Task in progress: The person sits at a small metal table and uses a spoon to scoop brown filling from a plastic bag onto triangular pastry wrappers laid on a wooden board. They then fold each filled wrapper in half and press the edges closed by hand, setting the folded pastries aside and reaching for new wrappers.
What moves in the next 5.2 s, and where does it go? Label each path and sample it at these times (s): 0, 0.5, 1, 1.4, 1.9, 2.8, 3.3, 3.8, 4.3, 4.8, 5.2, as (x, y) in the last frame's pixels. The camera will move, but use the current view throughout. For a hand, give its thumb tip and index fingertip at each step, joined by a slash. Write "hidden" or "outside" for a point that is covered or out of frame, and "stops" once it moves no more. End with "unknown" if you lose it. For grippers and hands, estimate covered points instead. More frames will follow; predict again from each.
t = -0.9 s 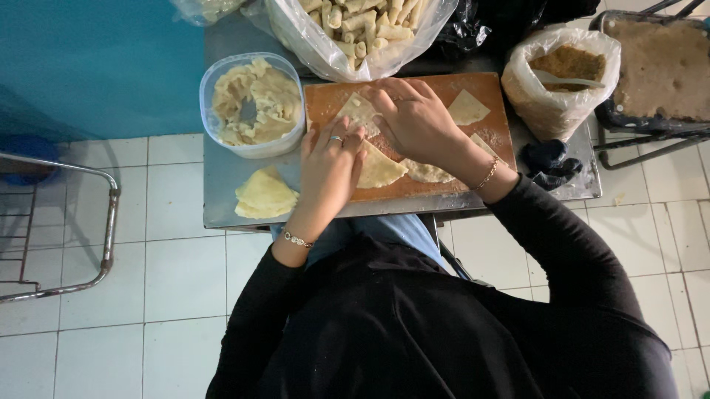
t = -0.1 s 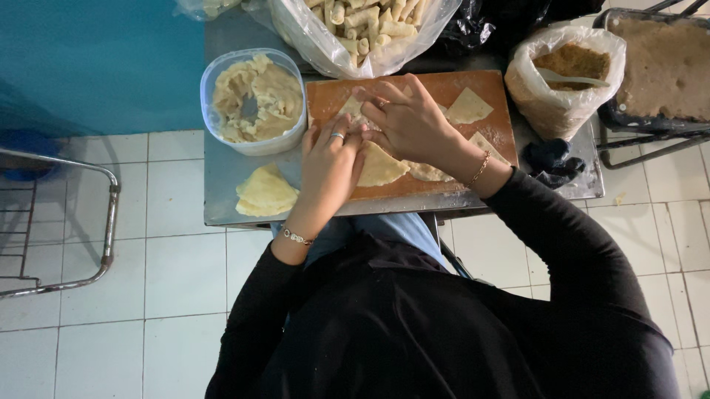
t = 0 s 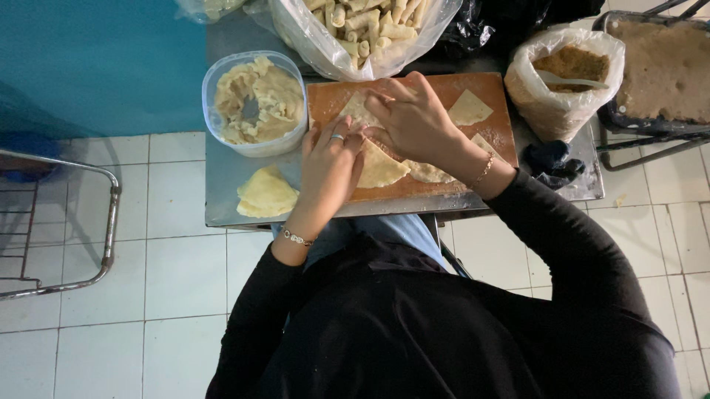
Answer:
left hand: (363, 152)/(362, 129) (364, 150)/(365, 127) (386, 151)/(401, 118) (391, 147)/(403, 122) (387, 147)/(404, 122) (390, 144)/(404, 121) (402, 139)/(404, 127) (423, 150)/(426, 148) (430, 141)/(452, 119) (422, 145)/(433, 141) (424, 147)/(427, 149)
right hand: (364, 134)/(368, 98) (379, 129)/(382, 104) (441, 109)/(438, 90) (412, 123)/(415, 87) (405, 145)/(405, 112) (405, 144)/(413, 110) (485, 77)/(488, 70) (470, 130)/(470, 103) (476, 124)/(483, 95) (472, 132)/(470, 95) (461, 130)/(465, 98)

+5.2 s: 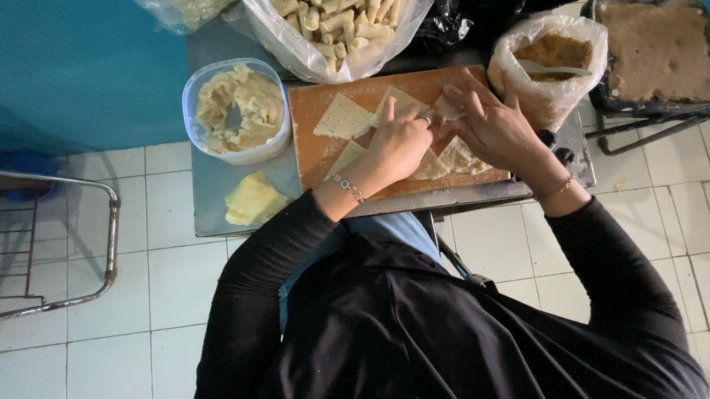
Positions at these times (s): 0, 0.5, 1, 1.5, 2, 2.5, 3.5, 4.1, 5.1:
left hand: (416, 143)/(419, 144) (417, 139)/(434, 125) (423, 141)/(440, 115) (424, 143)/(441, 115) (397, 207)/(408, 187) (369, 206)/(371, 192) (401, 201)/(404, 174) (412, 198)/(416, 167) (412, 197)/(416, 166)
right hand: (452, 123)/(453, 91) (455, 121)/(460, 95) (467, 123)/(470, 97) (472, 120)/(476, 102) (341, 132)/(333, 105) (263, 129)/(263, 112) (462, 157)/(451, 130) (453, 173)/(439, 151) (447, 175)/(436, 143)

